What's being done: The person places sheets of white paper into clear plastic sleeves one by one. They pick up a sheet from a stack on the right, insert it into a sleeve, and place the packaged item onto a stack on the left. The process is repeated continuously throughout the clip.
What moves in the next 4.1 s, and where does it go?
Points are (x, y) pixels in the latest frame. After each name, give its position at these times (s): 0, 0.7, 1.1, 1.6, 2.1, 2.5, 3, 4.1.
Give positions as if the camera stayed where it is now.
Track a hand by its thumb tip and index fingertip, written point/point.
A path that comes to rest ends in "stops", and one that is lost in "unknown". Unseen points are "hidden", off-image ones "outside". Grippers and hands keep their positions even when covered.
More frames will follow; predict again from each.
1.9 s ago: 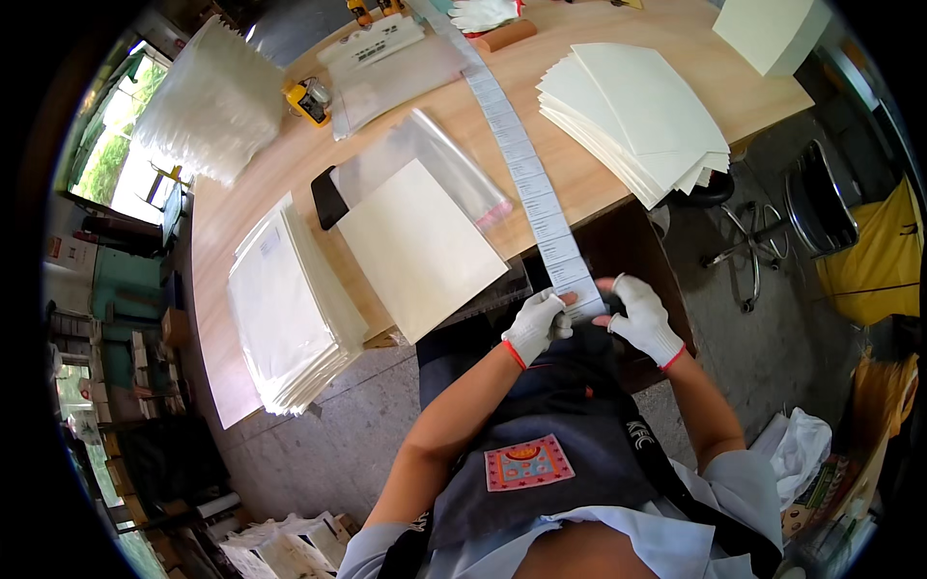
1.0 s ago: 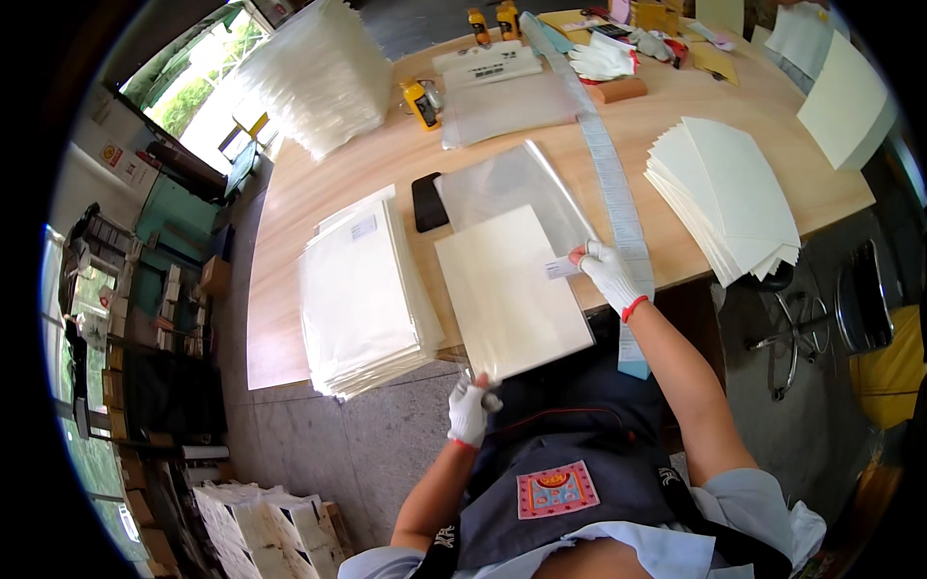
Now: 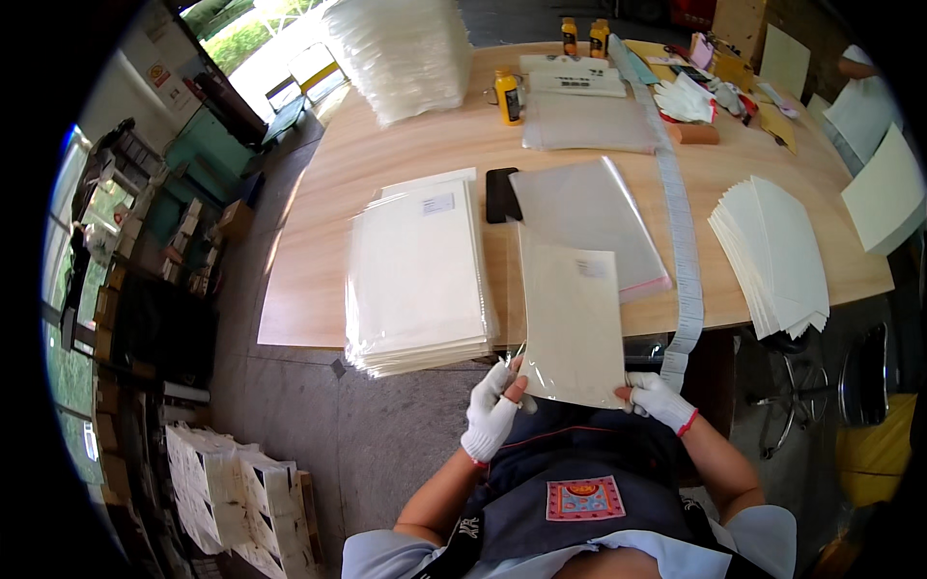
white sheet in clear sleeve: (569, 321) (420, 272) stops
white paper sheet: (785, 252) (785, 252) (790, 248) (795, 248) (781, 273) (770, 275) (650, 353) (613, 308)
clear plastic sleeve: (582, 217) (582, 217) (582, 217) (590, 228) (582, 228) (587, 231) (584, 229) (596, 269)
small printed label: (591, 268) (434, 203) stops
left hand: (524, 379)/(523, 360) (336, 348)/(319, 336) (518, 394)/(527, 377) (583, 335)/(593, 309) (576, 313)/(577, 295) (571, 314)/(584, 296) (550, 302)/(559, 287) (607, 374)/(609, 366)
right hand: (620, 389)/(615, 394) (610, 300)/(607, 297) (774, 298)/(781, 290) (789, 289)/(794, 291) (804, 340)/(782, 341) (801, 337)/(803, 329) (709, 406)/(699, 396) (653, 375)/(642, 365)

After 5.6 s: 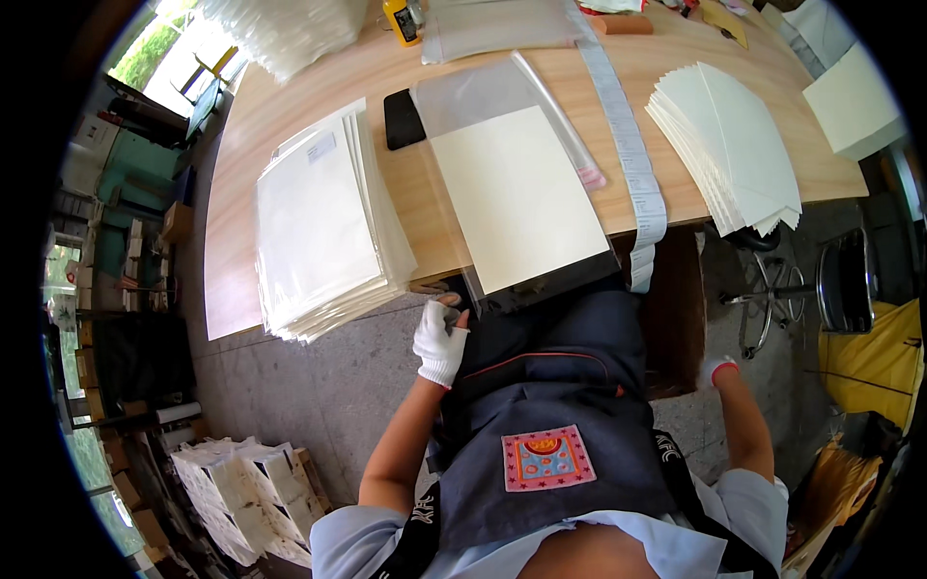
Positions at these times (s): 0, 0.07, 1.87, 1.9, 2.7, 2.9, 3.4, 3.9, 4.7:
white paper sheet: (517, 198) (517, 198) (504, 203) (504, 203) (512, 249) (506, 248) (311, 207) (317, 224) (317, 224)
clear plastic sleeve: (511, 188) (512, 188) (499, 184) (499, 184) (505, 228) (501, 231) (308, 198) (315, 219) (315, 219)
small printed label: hidden hidden (632, 285) (626, 282) (521, 178) (518, 178) (320, 118) (324, 150) (324, 150)
left hand: (468, 312)/(467, 307) (467, 311)/(462, 297) (585, 285)/(589, 284) (563, 283)/(565, 281) (478, 341)/(486, 342) (467, 332)/(475, 324) (266, 323)/(263, 302) (315, 356)/(301, 349) (479, 297)/(485, 285)
right hand: (696, 348)/(703, 348) (688, 360)/(697, 361) (656, 294)/(663, 285) (649, 290)/(654, 282) (540, 173)/(552, 157) (587, 241)/(607, 243) (393, 235)/(407, 241) (673, 185)/(676, 177) (755, 207)/(761, 204)

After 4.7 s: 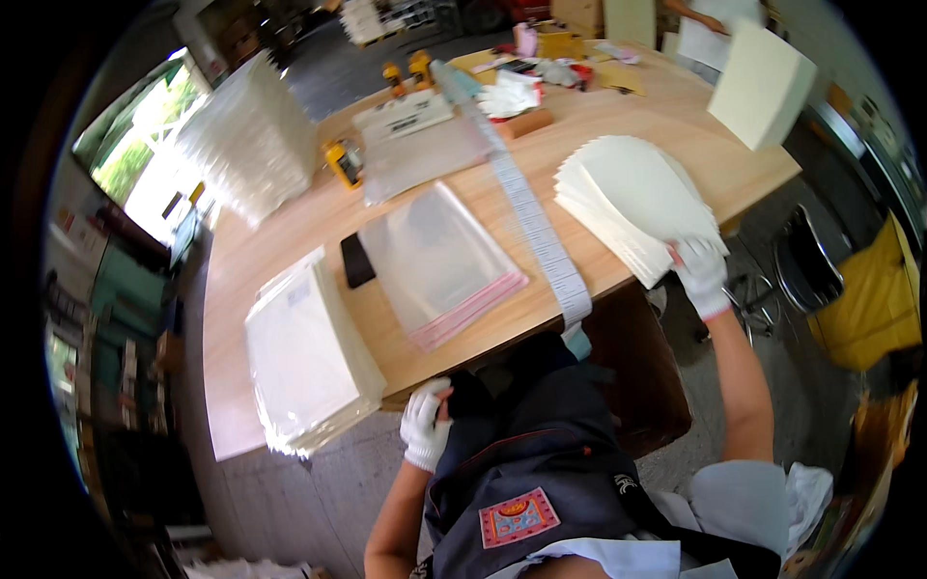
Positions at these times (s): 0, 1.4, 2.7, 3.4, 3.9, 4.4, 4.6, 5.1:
white paper sheet: (652, 193) (540, 318) (506, 317) (465, 298) (463, 297) (467, 309) (463, 309) (461, 314)
clear plastic sleeve: (440, 263) (429, 254) (426, 264) (456, 288) (456, 292) (460, 301) stops
left hand: (445, 402)/(447, 391) (427, 314)/(429, 304) (438, 310)/(449, 298) (478, 388)/(485, 388) (452, 394)/(460, 395) (440, 408)/(443, 409) (446, 403)/(442, 403) (436, 386)/(425, 385)
right hand: (669, 251)/(674, 245) (606, 359)/(594, 348) (568, 350)/(561, 347) (519, 377)/(503, 378) (469, 397)/(468, 387) (664, 396)/(673, 394) (598, 378)/(605, 367) (543, 335)/(555, 337)

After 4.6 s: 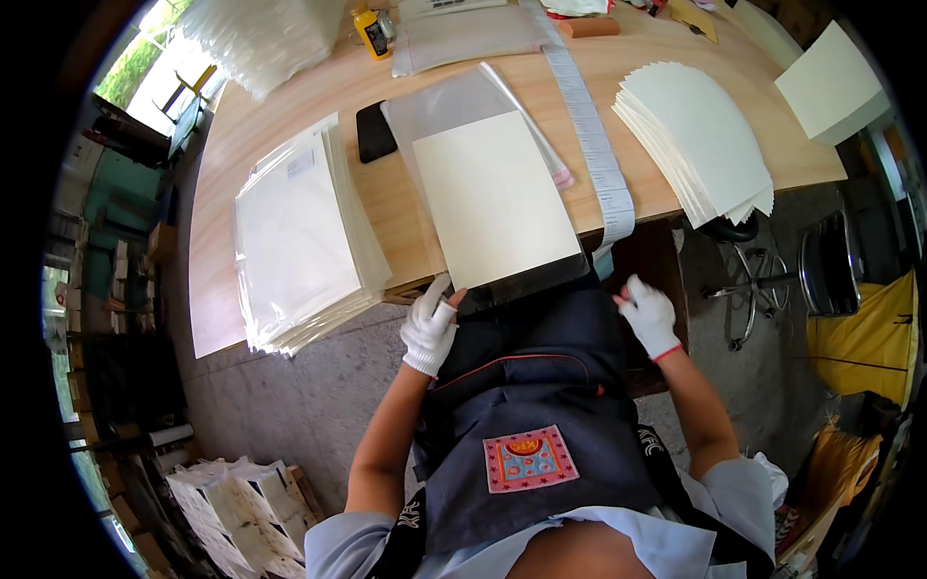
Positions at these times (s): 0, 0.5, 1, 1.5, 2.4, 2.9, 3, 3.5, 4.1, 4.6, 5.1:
white paper sheet: (495, 200) (490, 206) (488, 209) (488, 209) (489, 259) (485, 255) (467, 255) (301, 235) stops
clear plastic sleeve: (488, 191) (484, 188) (481, 193) (481, 193) (484, 236) (482, 237) (464, 238) (301, 228) stops
white paper sheet: (707, 136) (707, 136) (707, 136) (707, 136) (707, 136) (707, 136) (707, 136) (707, 136) (716, 140) (709, 134) (600, 232)
long strip of labels: (588, 127) (588, 127) (597, 140) (612, 165) (583, 114) stops
small printed label: hidden hidden hidden (622, 303) (502, 191) (493, 191) (472, 185) (295, 163) (298, 155) stops
left hand: (456, 303)/(452, 303) (447, 282)/(434, 279) (525, 297)/(530, 292) (598, 296)/(600, 294) (458, 345)/(456, 340) (440, 327)/(439, 308) (412, 325)/(408, 304) (266, 319)/(257, 305) (383, 334)/(378, 318) (468, 250)/(468, 234) (471, 208)/(474, 194)
right hand: (619, 307)/(628, 298) (574, 247)/(586, 252) (620, 259)/(621, 250) (634, 316)/(642, 307) (514, 179)/(517, 181) (556, 303)/(571, 305) (532, 304)/(531, 310) (379, 238)/(396, 248) (739, 207)/(731, 218) (754, 173)/(752, 185) (695, 248)/(678, 241)

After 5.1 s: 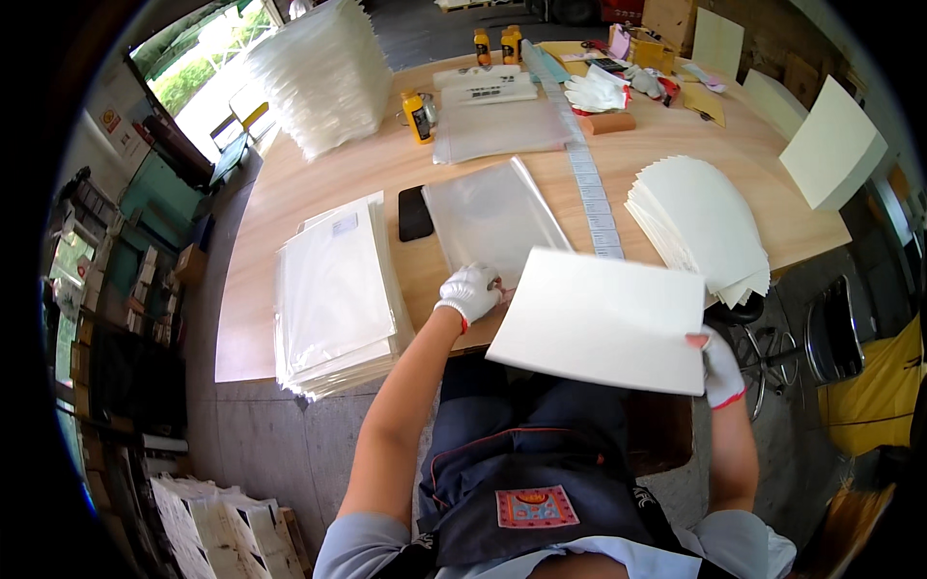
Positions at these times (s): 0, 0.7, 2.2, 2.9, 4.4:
white paper sheet: (604, 320) (573, 308) (517, 276) (518, 281) (508, 292)
clear plastic sleeve: (492, 220) (488, 219) (508, 268) (509, 274) (503, 277)
left hand: (491, 293)/(494, 281) (468, 277)/(471, 266) (484, 369)/(491, 374) (484, 371)/(490, 377) (467, 359)/(456, 363)
right hand: (689, 330)/(674, 325) (628, 359)/(619, 351) (502, 376)/(507, 369) (507, 378)/(509, 371) (580, 330)/(588, 334)

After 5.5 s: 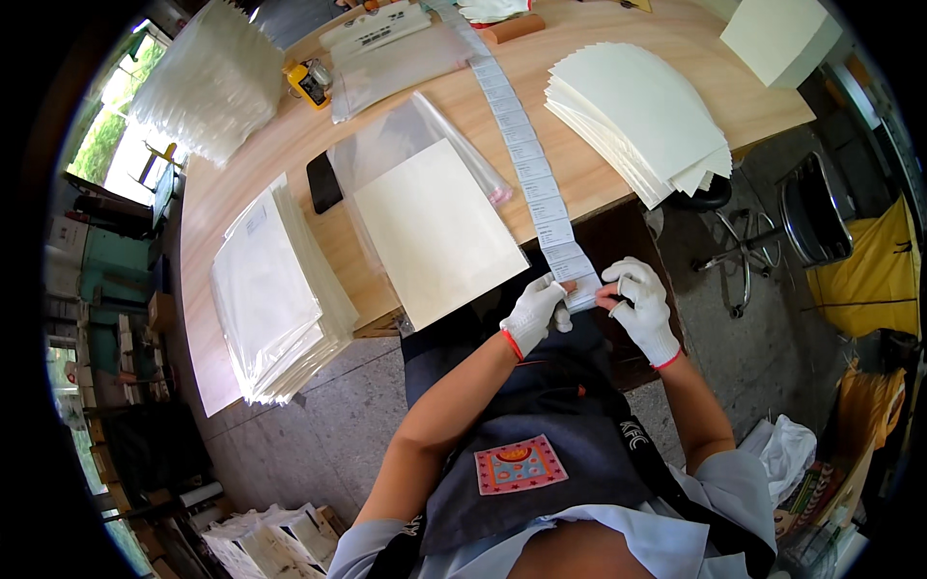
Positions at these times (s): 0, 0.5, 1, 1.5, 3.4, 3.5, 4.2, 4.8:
white paper sheet: (439, 232) (439, 232) (438, 255) (447, 282) (264, 299) stops
clear plastic sleeve: (429, 217) (429, 217) (429, 237) (437, 261) (264, 293) stops
white paper sheet: (652, 113) (652, 113) (652, 113) (652, 113) (651, 106) (648, 104) (513, 276) (508, 234)
clear plastic sleeve: hidden hidden hidden (375, 169) (375, 169) (375, 169) (403, 171) (380, 166)
long strip of labels: (527, 162) (517, 154) (490, 133) stops
small printed label: (582, 297) (573, 289) (486, 275) (445, 214) (255, 232) stops
left hand: (570, 284)/(574, 285) (555, 287)/(561, 285) (419, 346)/(420, 341) (433, 372)/(439, 367) (347, 318)/(338, 296) (364, 315)/(358, 292) (407, 236)/(409, 223) (392, 239)/(391, 227)
right hand: (605, 304)/(606, 292) (594, 298)/(601, 289) (510, 260)/(508, 258) (458, 193)/(467, 184) (706, 140)/(700, 143) (707, 134)/(702, 138) (611, 268)/(588, 265) (581, 280)/(570, 270)

